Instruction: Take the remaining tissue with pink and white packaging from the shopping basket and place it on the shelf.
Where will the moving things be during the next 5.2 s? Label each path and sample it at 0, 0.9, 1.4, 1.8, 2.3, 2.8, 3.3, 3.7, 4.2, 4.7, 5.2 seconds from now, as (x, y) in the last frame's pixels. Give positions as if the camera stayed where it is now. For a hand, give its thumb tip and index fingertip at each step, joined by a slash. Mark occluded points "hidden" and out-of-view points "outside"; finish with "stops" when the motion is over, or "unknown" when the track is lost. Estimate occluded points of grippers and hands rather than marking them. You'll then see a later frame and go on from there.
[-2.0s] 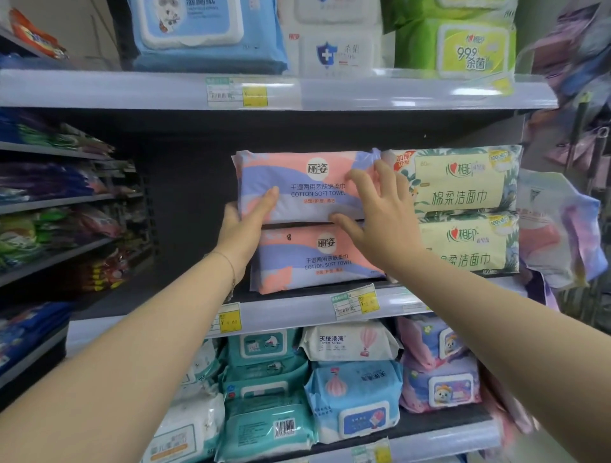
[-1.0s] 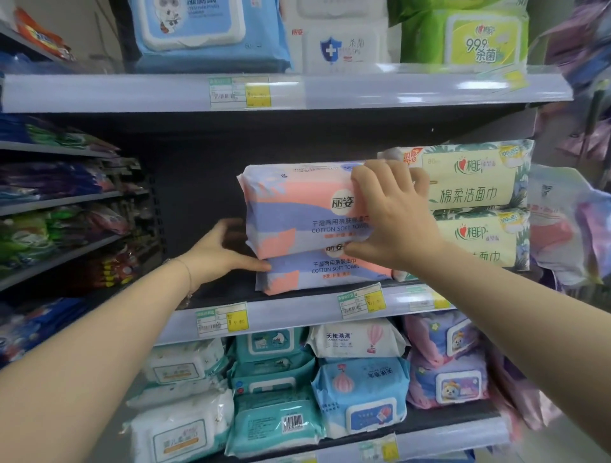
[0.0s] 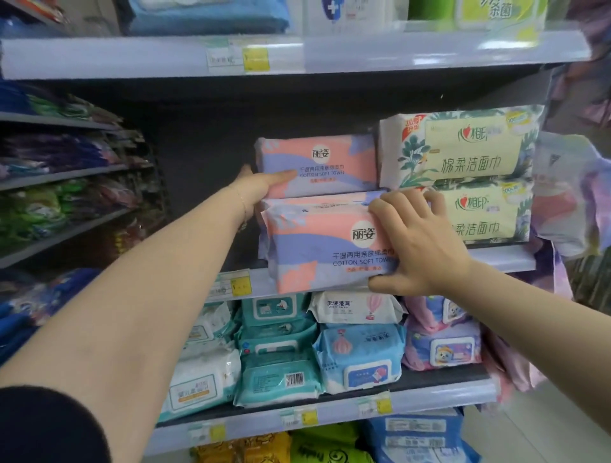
pink and purple cotton towel pack: (344, 245) (334, 249) (331, 250) (329, 250) (319, 239) (318, 233) (308, 189) (307, 178) (310, 169) (308, 164) (308, 164)
pink and purple cotton towel pack: (318, 165) (316, 159) (316, 159) (316, 159) (313, 158) (302, 144) (302, 144) hidden hidden hidden hidden
left hand: (298, 171)/(262, 170) (289, 168)/(278, 166) (273, 161)/(268, 164) (298, 177)/(300, 158) (293, 175)/(291, 170) (296, 191)/(293, 189) (246, 136)/(267, 171) (272, 172)/(263, 154) (273, 164)/(257, 156) (293, 185)/(294, 176) (401, 251)/(399, 237)
right hand: (367, 278)/(380, 213) (361, 270)/(371, 207) (358, 267)/(368, 208) (357, 267)/(366, 207) (345, 261)/(350, 206) (342, 254)/(343, 207) (335, 219)/(338, 165) (338, 188)/(335, 139) (312, 207)/(307, 177) (328, 211)/(331, 199) (435, 272)/(442, 265)

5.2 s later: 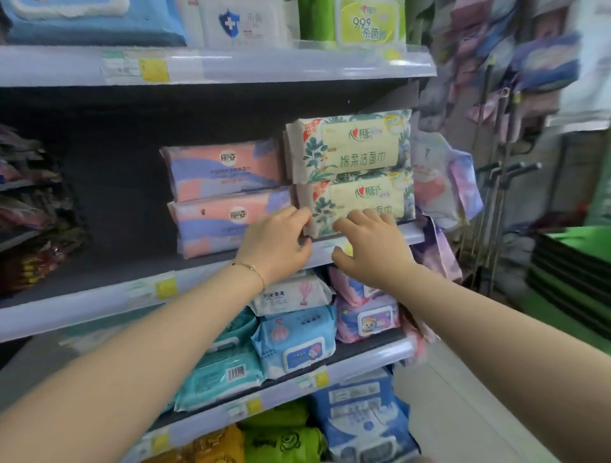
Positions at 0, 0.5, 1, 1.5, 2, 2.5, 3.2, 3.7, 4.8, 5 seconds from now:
cream floral face towel pack: hidden outside outside outside outside outside outside outside (385, 304) (364, 293)
left hand: (309, 236)/(307, 224) (443, 350)/(439, 330) (491, 429)/(490, 398) outside/(518, 458) outside outside outside/(516, 453) (481, 420)/(472, 398) (325, 314)/(362, 330) (294, 298)/(333, 311)
right hand: (337, 250)/(346, 244) (457, 342)/(464, 325) (510, 417)/(513, 397) outside outside outside outside (533, 448)/(564, 412) (419, 326)/(403, 246) (414, 322)/(405, 244)

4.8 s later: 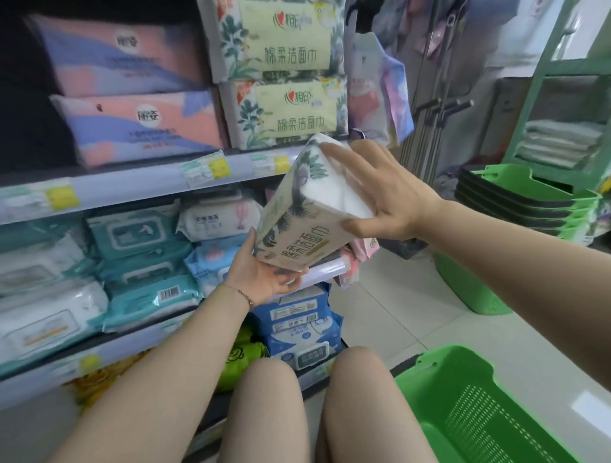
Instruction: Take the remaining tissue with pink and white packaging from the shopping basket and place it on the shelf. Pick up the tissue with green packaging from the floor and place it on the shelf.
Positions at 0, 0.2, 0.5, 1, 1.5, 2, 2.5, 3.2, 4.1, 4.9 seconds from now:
cream floral face towel pack: (310, 210) (289, 197) (268, 183) (212, 168) (101, 44) (118, 46) (125, 47) (133, 59) stops
left hand: (256, 228)/(294, 243) (221, 210)/(263, 224) (202, 196)/(227, 214) (134, 196)/(130, 197) (16, 66)/outside (44, 47)/(16, 25) (61, 45)/(28, 25) (71, 84)/(50, 52) (62, 289)/(51, 271) outside
right hand: (334, 218)/(326, 146) (331, 216)/(328, 142) (325, 209)/(328, 127) (266, 201)/(281, 114) (168, 50)/outside (177, 63)/(184, 20) (194, 81)/(167, 49) (158, 87)/(158, 73) (62, 291)/(82, 274) outside/(99, 458)

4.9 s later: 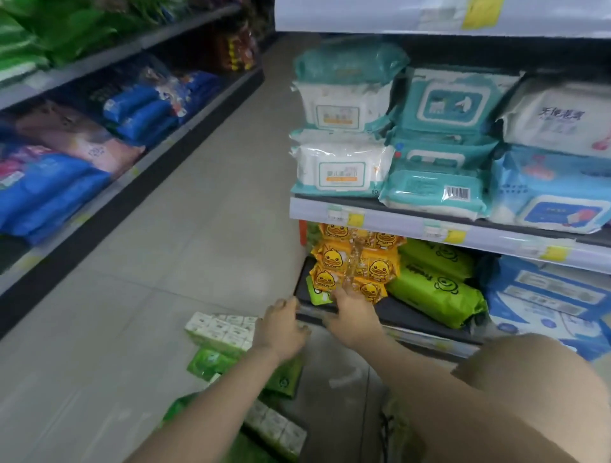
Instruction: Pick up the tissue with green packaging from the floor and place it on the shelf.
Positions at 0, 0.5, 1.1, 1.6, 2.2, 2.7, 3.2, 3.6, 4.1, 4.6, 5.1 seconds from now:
long green tissue pack: (229, 336) (229, 336) (238, 337) (239, 324) (281, 296) (296, 276) (327, 193) (344, 70) outside outside outside
left hand: (307, 325)/(299, 308) (285, 362)/(269, 334) (267, 373)/(272, 334) (265, 334)/(268, 309) (262, 251)/(265, 249) (297, 200)/(305, 200) (333, 201)/(299, 147) (309, 168)/(310, 78) outside outside outside
right hand: (326, 312)/(333, 296) (321, 359)/(320, 347) (316, 362)/(319, 346) (310, 352)/(314, 338) (299, 320)/(321, 289) (312, 234)/(340, 201) (349, 141)/(386, 154) (429, 7)/(444, 73) outside outside (430, 19)/outside

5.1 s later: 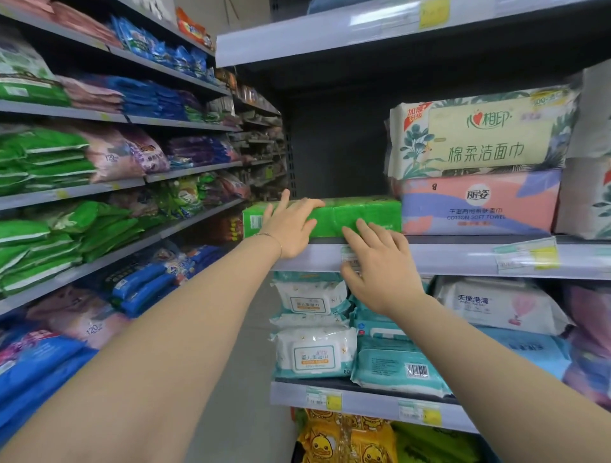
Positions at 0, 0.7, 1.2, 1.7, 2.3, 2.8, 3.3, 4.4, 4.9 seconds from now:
left hand: (311, 218)/(323, 203) (307, 356)/(310, 328) outside outside outside outside outside outside/(261, 456) (275, 428)/(279, 408)
right hand: (347, 267)/(349, 239) (318, 371)/(320, 343) outside outside outside outside outside outside/(253, 448) outside/(275, 405)

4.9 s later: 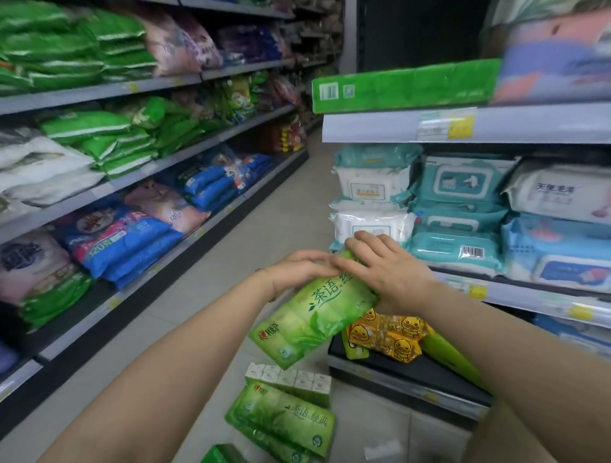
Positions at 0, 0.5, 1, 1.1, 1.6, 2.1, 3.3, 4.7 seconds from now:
long green tissue pack: (315, 307) (335, 205) (369, 91) (370, 79) (392, 28) (404, 45) (397, 51) hidden
left hand: (339, 271)/(341, 261) (351, 241)/(328, 177) (310, 151)/(328, 98) (307, 137)/(327, 81) (335, 83)/(355, 28) (373, 77)/(375, 9) (333, 266)/(333, 249) (303, 455)/(315, 405)
right hand: (383, 310)/(339, 256) (382, 237)/(377, 157) (416, 128)/(438, 53) (415, 115)/(435, 48) (439, 74)/outside (427, 78)/(433, 0) (341, 264)/(335, 242) (343, 413)/(340, 393)

